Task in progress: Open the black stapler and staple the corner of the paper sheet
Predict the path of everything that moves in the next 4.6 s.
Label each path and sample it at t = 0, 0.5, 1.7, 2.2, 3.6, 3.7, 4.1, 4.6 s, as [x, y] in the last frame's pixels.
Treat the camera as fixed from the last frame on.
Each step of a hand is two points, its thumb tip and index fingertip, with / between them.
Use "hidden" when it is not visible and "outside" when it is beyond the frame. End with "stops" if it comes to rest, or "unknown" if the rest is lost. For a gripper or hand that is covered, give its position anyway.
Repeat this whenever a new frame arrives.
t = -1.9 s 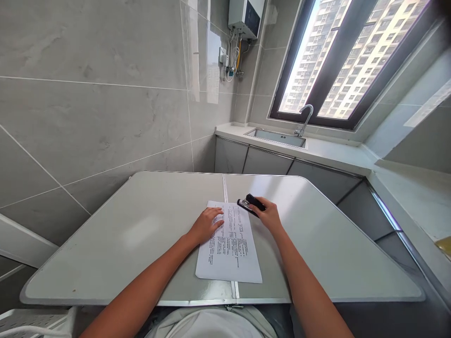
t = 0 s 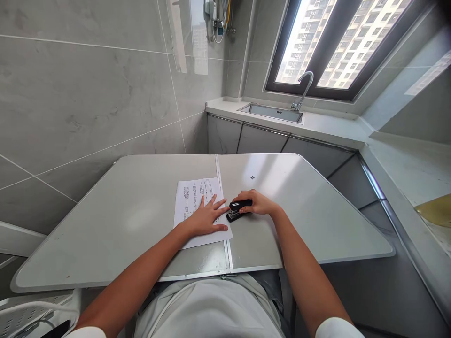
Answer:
black stapler: [239, 208] [239, 206] [236, 187] [234, 187] [232, 190] [232, 190] [247, 179] [213, 210]
printed white paper sheet: [202, 212] [204, 212] [215, 235] stops
left hand: [224, 222]/[229, 205] [228, 225]/[231, 203] [228, 213]/[228, 198] unknown
right hand: [238, 212]/[232, 204] [237, 210]/[233, 203] [236, 190]/[229, 182] [235, 187]/[228, 181] [233, 191]/[226, 188] [233, 191]/[226, 189] [251, 184]/[247, 172] [222, 213]/[211, 201]

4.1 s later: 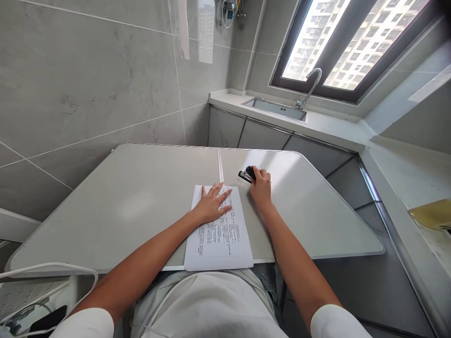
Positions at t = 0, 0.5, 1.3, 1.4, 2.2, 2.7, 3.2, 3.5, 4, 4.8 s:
black stapler: [248, 175] [214, 203] [263, 195] [263, 195] [261, 196] [260, 202] stops
printed white paper sheet: [218, 228] [214, 227] [263, 219] [263, 219] [263, 219] [262, 220] [261, 225] [262, 228] stops
left hand: [229, 200]/[229, 189] [187, 175]/[192, 183] [191, 177]/[195, 186] [191, 177]/[195, 186] [196, 179]/[198, 190] [245, 232]/[251, 221] [251, 248]/[252, 225] [253, 263]/[250, 224] [251, 233]/[245, 213] [233, 205]/[245, 204]
right hand: [253, 180]/[249, 167] [223, 207]/[213, 195] [274, 182]/[277, 189] [276, 181]/[282, 191] [262, 200]/[262, 191] [259, 185]/[257, 183] [256, 185]/[251, 178] [256, 186]/[251, 184] [256, 186]/[254, 186] [256, 184]/[253, 182]

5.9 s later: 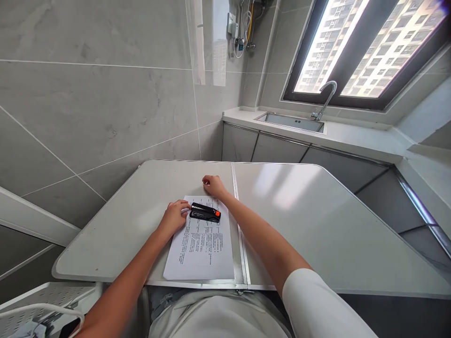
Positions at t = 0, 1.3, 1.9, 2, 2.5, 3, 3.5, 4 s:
left hand: [185, 214]/[193, 210] [158, 179]/[164, 177] [160, 178]/[165, 177] [161, 178]/[166, 177] [161, 178]/[165, 177] [157, 177]/[166, 178] [146, 180]/[156, 182] [190, 186]/[191, 187]
right hand: [201, 184]/[203, 182] [269, 194]/[268, 195] [269, 194]/[268, 196] [268, 194]/[268, 196] [268, 194]/[268, 196] [268, 194]/[267, 196] [268, 194]/[267, 196] [254, 199]/[253, 200]

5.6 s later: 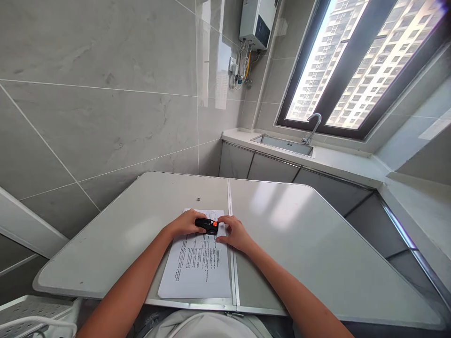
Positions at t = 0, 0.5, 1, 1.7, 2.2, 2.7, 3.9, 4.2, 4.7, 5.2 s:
black stapler: [206, 225] [204, 230] [206, 229] [223, 221] [225, 221] [230, 220] [228, 221] [227, 220] stops
printed white paper sheet: [199, 254] [199, 254] [198, 252] [224, 252] [225, 248] stops
left hand: [205, 232]/[206, 228] [201, 237]/[207, 230] [203, 237]/[208, 230] [224, 227]/[227, 217] [228, 227]/[223, 213] [222, 233]/[222, 217] [215, 228]/[215, 216] [215, 229]/[215, 216] [211, 211]/[216, 209] [212, 212]/[218, 209]
right hand: [217, 240]/[217, 224] [220, 234]/[220, 226] [223, 225]/[220, 221] [245, 228]/[244, 229] [225, 225]/[223, 215] [235, 220]/[233, 214] [244, 214]/[250, 225] [229, 225]/[227, 215] [235, 221]/[227, 218] [231, 226]/[222, 226]

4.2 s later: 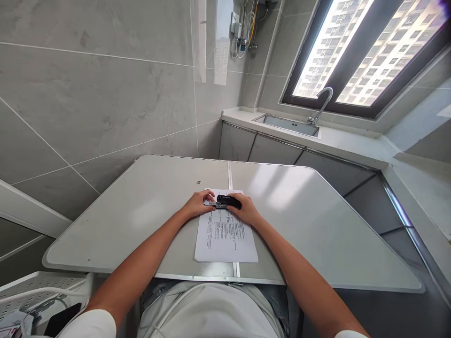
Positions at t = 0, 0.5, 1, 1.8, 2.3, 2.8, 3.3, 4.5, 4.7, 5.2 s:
small strip of staples: [198, 182] [198, 182] [198, 182] [198, 182] [198, 182] [198, 182] [198, 182] [263, 191] [263, 191] hidden
left hand: [215, 210]/[215, 199] [211, 193]/[216, 192] [212, 195]/[218, 192] [211, 193]/[217, 192] [207, 187]/[209, 188] [213, 195]/[209, 198] [218, 227]/[217, 224] [204, 191]/[202, 183] [199, 190]/[204, 186] [199, 189]/[204, 188]
right hand: [229, 207]/[227, 197] [235, 203]/[227, 200] [232, 208]/[222, 208] [233, 206]/[223, 206] [234, 200]/[236, 193] [230, 208]/[230, 200] [220, 225]/[214, 222] [263, 193]/[260, 189] [264, 194]/[260, 189] [258, 194]/[254, 192]

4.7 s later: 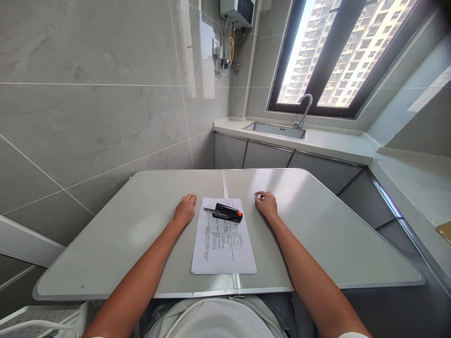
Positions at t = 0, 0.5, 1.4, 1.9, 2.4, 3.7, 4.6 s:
black stapler: [227, 213] [227, 213] [227, 213] [227, 213] [224, 212] [225, 223] [248, 216]
left hand: [195, 201]/[199, 198] [195, 200]/[200, 199] [210, 211]/[212, 209] [209, 210]/[211, 209] [210, 212]/[210, 209] [219, 223]/[218, 215] [227, 226]/[227, 210]
right hand: [259, 199]/[255, 195] [253, 200]/[249, 198] [249, 205]/[241, 199] [247, 204]/[240, 200] [225, 217]/[221, 207] [224, 227]/[220, 217] [248, 221]/[241, 212]

